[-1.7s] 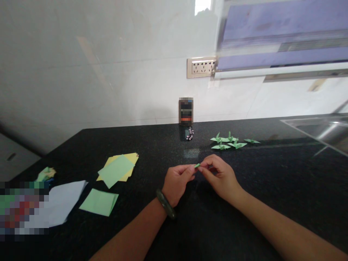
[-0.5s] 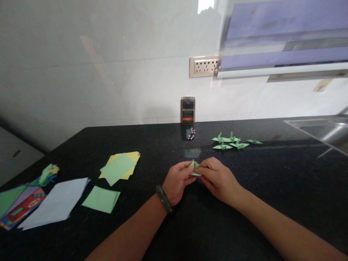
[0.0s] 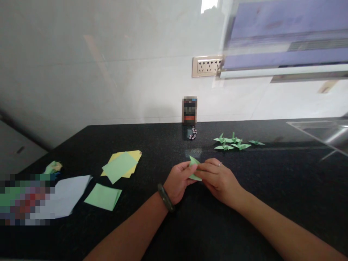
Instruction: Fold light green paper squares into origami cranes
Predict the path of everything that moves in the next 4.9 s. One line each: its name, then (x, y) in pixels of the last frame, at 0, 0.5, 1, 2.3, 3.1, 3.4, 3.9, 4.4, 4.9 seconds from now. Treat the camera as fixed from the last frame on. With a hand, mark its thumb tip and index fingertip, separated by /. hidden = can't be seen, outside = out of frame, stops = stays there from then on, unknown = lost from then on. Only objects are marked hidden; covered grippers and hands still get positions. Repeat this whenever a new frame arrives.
partly folded light green origami paper: (195, 169) (193, 171) (199, 176) (202, 177) (202, 178) (202, 176) (202, 176) (202, 175) (205, 166)
left hand: (198, 165)/(202, 167) (193, 160)/(198, 164) (199, 166)/(206, 176) (203, 176)/(202, 174) (203, 168)/(207, 176) (205, 170)/(205, 179) (204, 170)/(205, 179) (196, 162)/(204, 175) (200, 168)/(194, 166)
right hand: (201, 176)/(191, 174) (200, 178)/(196, 178) (200, 169)/(201, 171) (202, 169)/(199, 169) (203, 168)/(200, 171) (203, 167)/(199, 169) (204, 165)/(200, 167) (204, 164)/(202, 169) (211, 158)/(207, 163)

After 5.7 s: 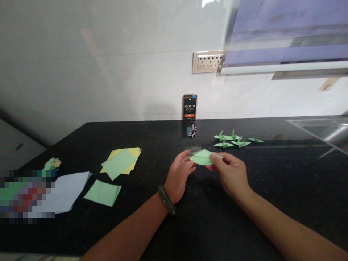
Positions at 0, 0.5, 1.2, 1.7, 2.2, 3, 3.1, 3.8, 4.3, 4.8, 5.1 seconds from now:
partly folded light green origami paper: (203, 157) (195, 163) (194, 164) (197, 167) (198, 167) (198, 167) (198, 167) (198, 168) (198, 168) (197, 167) (194, 166)
left hand: (194, 163)/(191, 152) (194, 160)/(198, 157) (201, 166)/(198, 160) (204, 171)/(206, 165) (204, 170)/(205, 162) (202, 171)/(202, 161) (202, 171)/(202, 161) (201, 171)/(201, 160) (201, 171)/(201, 161) (199, 170)/(198, 160) (193, 168)/(194, 157)
right hand: (210, 155)/(209, 155) (197, 171)/(203, 176) (199, 167)/(204, 167) (200, 166)/(195, 166) (201, 163)/(197, 166) (203, 163)/(203, 172) (203, 163)/(201, 168) (206, 162)/(204, 169) (204, 160)/(203, 162) (204, 161)/(203, 159) (205, 163)/(205, 163)

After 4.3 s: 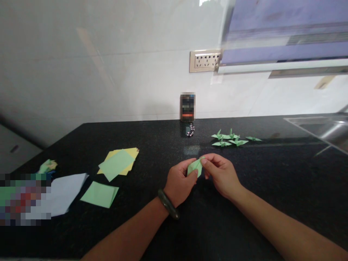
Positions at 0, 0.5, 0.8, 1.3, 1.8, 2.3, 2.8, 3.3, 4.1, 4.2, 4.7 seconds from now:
left hand: (198, 170)/(199, 160) (197, 170)/(196, 160) (190, 167)/(192, 157) (190, 169)/(194, 157) (194, 170)/(197, 161) (199, 172)/(201, 164) (198, 171)/(200, 163) (199, 169)/(199, 162) (195, 162)/(201, 166) stops
right hand: (201, 160)/(200, 161) (201, 160)/(201, 159) (202, 162)/(202, 162) (204, 161)/(202, 164) (201, 162)/(201, 158) (200, 160)/(201, 166) (200, 160)/(202, 164) (200, 159)/(201, 166) (198, 163)/(202, 168) stops

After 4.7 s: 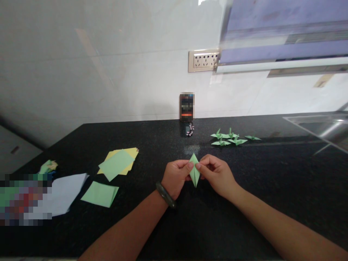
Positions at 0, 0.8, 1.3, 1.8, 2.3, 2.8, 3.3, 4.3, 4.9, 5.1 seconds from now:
partly folded light green origami paper: (194, 170) (193, 171) (196, 175) (197, 176) (197, 176) (199, 172) (199, 166) (198, 172) (198, 166) (196, 161)
left hand: (196, 163)/(199, 164) (194, 162)/(196, 167) (198, 166)/(198, 175) (199, 168)/(199, 177) (199, 167)/(199, 176) (206, 177)/(202, 166) (204, 178)/(193, 151) (200, 171)/(198, 173) (202, 167)/(202, 174) (199, 164)/(199, 170)

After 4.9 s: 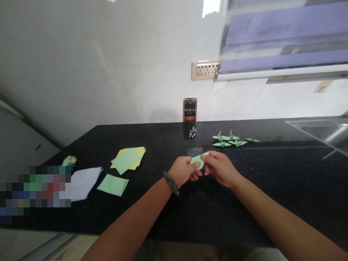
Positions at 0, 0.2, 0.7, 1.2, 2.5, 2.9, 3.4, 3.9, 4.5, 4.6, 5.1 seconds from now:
partly folded light green origami paper: (198, 161) (196, 157) (192, 152) (192, 157) (193, 158) (190, 155) (192, 161) (191, 156) stops
left hand: (202, 163)/(201, 169) (199, 160)/(199, 165) (193, 156)/(194, 158) (191, 154)/(193, 161) (187, 157)/(182, 167) (191, 152)/(192, 155) (195, 158)/(196, 161) (192, 155)/(193, 156) stops
right hand: (200, 155)/(202, 161) (196, 160)/(202, 165) (192, 155)/(196, 159) (191, 160)/(195, 166) (198, 154)/(201, 159) (196, 154)/(198, 159) (195, 157)/(196, 162) (196, 155)/(196, 154) (194, 162)/(190, 162) stops

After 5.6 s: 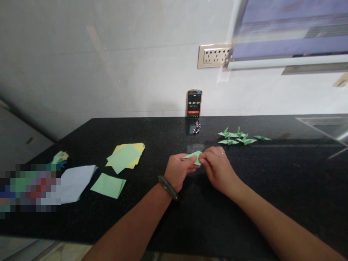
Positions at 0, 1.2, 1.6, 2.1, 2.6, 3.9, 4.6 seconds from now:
left hand: (200, 155)/(200, 158) (199, 156)/(200, 158) (197, 155)/(200, 157) (206, 161)/(206, 158) (202, 155)/(205, 158) (198, 154)/(194, 158) (196, 155)/(197, 161)
right hand: (202, 159)/(200, 163) (203, 158)/(201, 162) (202, 158)/(205, 146) (203, 157)/(209, 144) (203, 156)/(209, 144) (198, 165)/(204, 169) (202, 164)/(198, 159)

